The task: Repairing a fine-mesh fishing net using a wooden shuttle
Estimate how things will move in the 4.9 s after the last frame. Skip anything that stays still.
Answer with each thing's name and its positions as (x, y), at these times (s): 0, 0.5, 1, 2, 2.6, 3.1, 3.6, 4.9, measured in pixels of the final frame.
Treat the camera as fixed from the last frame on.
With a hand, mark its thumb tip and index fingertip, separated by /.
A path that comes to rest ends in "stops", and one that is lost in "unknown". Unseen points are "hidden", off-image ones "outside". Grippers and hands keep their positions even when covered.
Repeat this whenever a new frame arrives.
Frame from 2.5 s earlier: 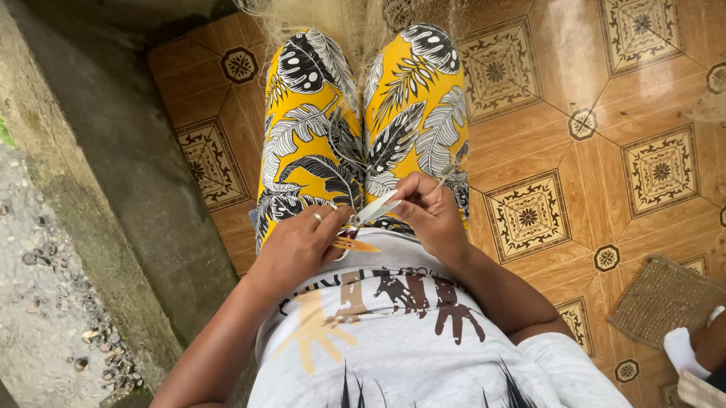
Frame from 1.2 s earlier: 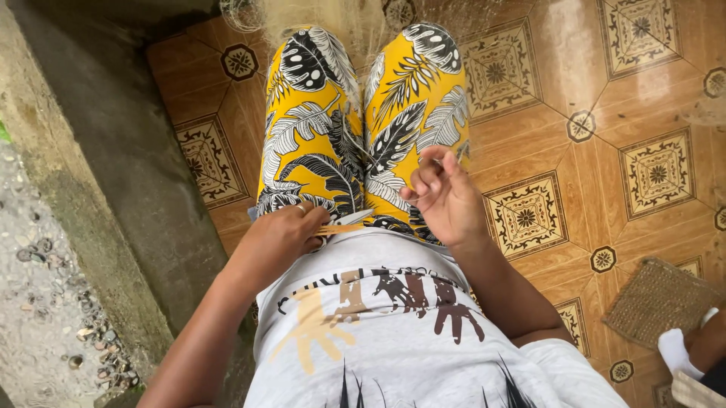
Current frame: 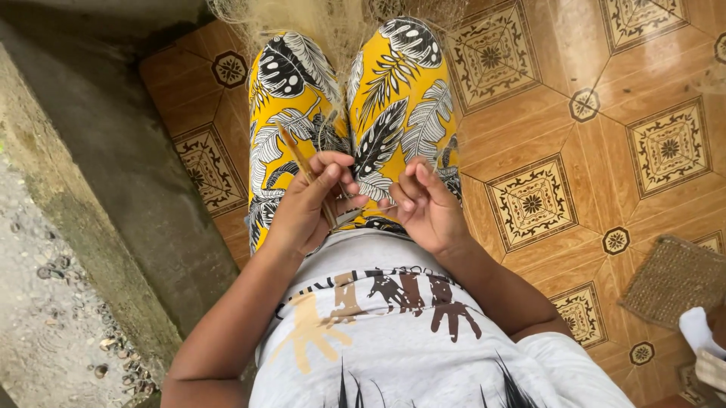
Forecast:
wooden netting shuttle: (307, 173) (284, 178) (270, 189) (264, 187) (263, 185) (262, 184) (330, 200) (341, 185)
fine-mesh fishing net: (340, 27) (336, 30) (338, 27) (332, 34) (331, 39) (330, 35) (337, 33) (337, 31)
left hand: (336, 168)/(351, 160) (309, 170)/(325, 162) (289, 176)/(304, 163) (280, 174)/(294, 154) (282, 171)/(296, 154) (286, 181)/(276, 163) (325, 210)/(324, 181) (336, 188)/(335, 169)
right hand: (420, 168)/(411, 172) (421, 168)/(415, 175) (398, 176)/(391, 179) (381, 172)/(364, 171) (355, 202)/(345, 195) (368, 197)/(359, 189) (377, 193)/(366, 180) (380, 196)/(367, 174)

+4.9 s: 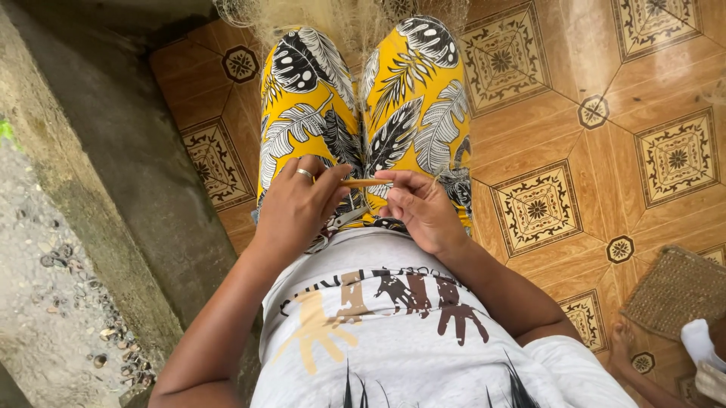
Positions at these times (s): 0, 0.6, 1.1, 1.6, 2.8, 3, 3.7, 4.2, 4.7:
wooden netting shuttle: (352, 182) (384, 190) (406, 220) (417, 266) (337, 173) (337, 160) (359, 179) (365, 184) (367, 186)
fine-mesh fishing net: (354, 28) (354, 28) (356, 38) (352, 43) (353, 43) (354, 44) (354, 41) stops
left hand: (347, 185)/(347, 166) (380, 193)/(390, 175) (396, 215)/(414, 215) (423, 283)/(435, 271) (349, 177)/(368, 168) (343, 163)/(362, 158) (352, 181)/(349, 182) (356, 188)/(358, 187) (356, 188)/(360, 188)
right hand: (390, 195)/(377, 173) (387, 201)/(380, 182) (385, 207)/(381, 199) (389, 200)/(373, 195) (403, 188)/(381, 175) (404, 185)/(381, 168) (415, 183)/(383, 163) (414, 187)/(380, 171) (416, 188)/(384, 173)

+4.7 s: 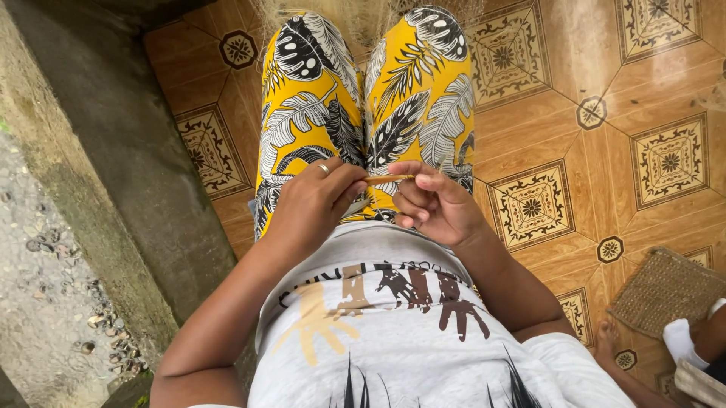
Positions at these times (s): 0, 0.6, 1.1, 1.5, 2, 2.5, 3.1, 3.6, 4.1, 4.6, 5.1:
wooden netting shuttle: (372, 179) (383, 179) (391, 193) (406, 220) (419, 247) (325, 168) (339, 152) (374, 169) (373, 168) (370, 178) (377, 182)
left hand: (361, 181)/(364, 180) (384, 194)/(376, 168) (408, 212)/(410, 198) (432, 244)/(431, 239) (439, 262)/(432, 263) (303, 156)/(331, 157) (319, 131)/(339, 139) (379, 147)/(386, 162) (367, 182)/(380, 165) (367, 199)/(367, 176) (372, 201)/(374, 177)
right hand: (420, 182)/(389, 166) (408, 189)/(379, 173) (404, 189)/(386, 188) (416, 185)/(391, 184) (413, 181)/(385, 182) (428, 166)/(402, 146) (423, 163)/(415, 122) (378, 175)/(374, 166) (414, 138)/(418, 142) (409, 129)/(413, 137) (399, 128)/(404, 135)

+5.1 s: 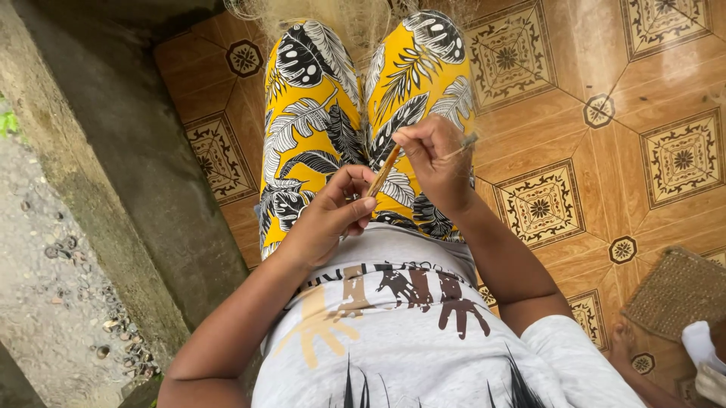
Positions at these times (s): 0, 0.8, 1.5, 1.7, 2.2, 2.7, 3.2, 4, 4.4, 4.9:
wooden netting shuttle: (378, 184) (379, 181) (378, 207) (328, 176) (350, 166) (360, 180) (371, 195) (243, 124) (365, 169) (278, 159)
left hand: (373, 202)/(375, 178) (377, 199)/(377, 173) (368, 227)/(378, 203) (323, 198)/(323, 170) (342, 190)/(346, 161) (351, 198)/(362, 173) (367, 212)/(372, 177) (269, 150)/(290, 154) (380, 151)/(402, 154) (303, 159)/(318, 147)
right hand: (398, 129)/(403, 137) (387, 132)/(393, 135) (416, 128)/(425, 134) (416, 159)/(416, 169) (416, 198)/(447, 140) (382, 175)/(361, 136) (405, 155)/(397, 158) (475, 155)/(445, 139) (484, 170)/(463, 153) (439, 155)/(382, 167)

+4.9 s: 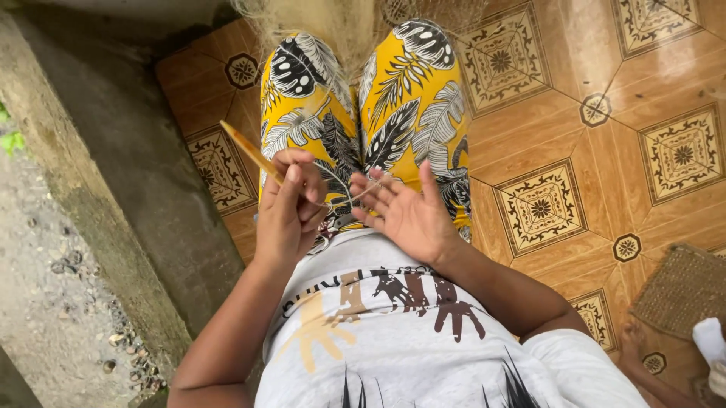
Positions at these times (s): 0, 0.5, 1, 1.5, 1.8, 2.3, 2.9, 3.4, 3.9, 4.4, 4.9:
wooden netting shuttle: (270, 169) (258, 181) (272, 179) (274, 180) (266, 178) (270, 178) (267, 177) (254, 165) (239, 164) stops
fine-mesh fishing net: (354, 29) (342, 45) (344, 40) (349, 35) (352, 27) (356, 37) (354, 45) (357, 44) (355, 29) (355, 43) (355, 42)
left hand: (295, 168)/(310, 155) (286, 180)/(285, 167) (301, 178)/(301, 158) (303, 180)/(300, 145) (293, 178)/(286, 142) (294, 178)/(292, 144) (288, 174)/(288, 139) (270, 163)/(282, 137) (258, 162)/(273, 158) (263, 167)/(276, 165) (266, 168)/(279, 166)
right hand: (429, 160)/(375, 173) (441, 170)/(437, 180) (427, 180)/(403, 167) (414, 168)/(414, 166) (415, 172)/(413, 170) (422, 167)/(420, 168) (443, 157)/(413, 155) (414, 174)/(388, 172) (417, 179)/(417, 186) (430, 162)/(396, 162) (365, 199)/(357, 195)

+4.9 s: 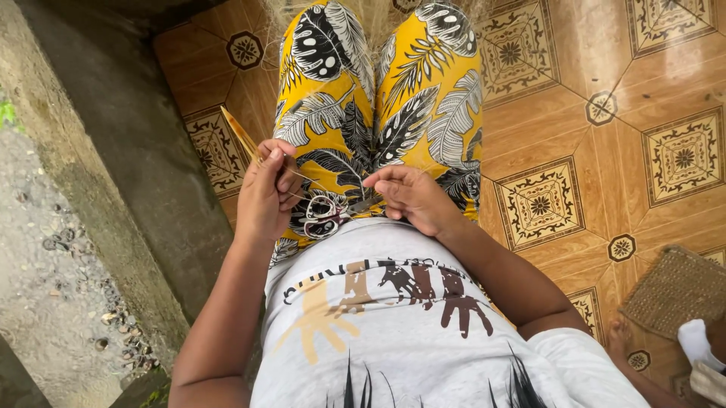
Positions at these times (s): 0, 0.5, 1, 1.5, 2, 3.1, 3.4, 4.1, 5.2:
wooden netting shuttle: (253, 150) (305, 153) (344, 181) (351, 184) (382, 194) (421, 291) (421, 291) (414, 290) (345, 229)
left hand: (278, 150)/(292, 149) (298, 162)/(302, 146) (334, 182)/(331, 179) (342, 181)/(346, 176) (381, 200)/(383, 176) (428, 286)/(429, 287) (432, 293)/(431, 292) (425, 296)/(415, 278) (343, 238)/(337, 243)
right hand: (378, 188)/(370, 183) (389, 180)/(381, 172) (384, 192)/(379, 188) (385, 202)/(379, 201) (387, 208)/(385, 203) (398, 199)/(386, 192) (431, 185)/(385, 189) (400, 183)/(395, 180) (392, 181)/(388, 179)

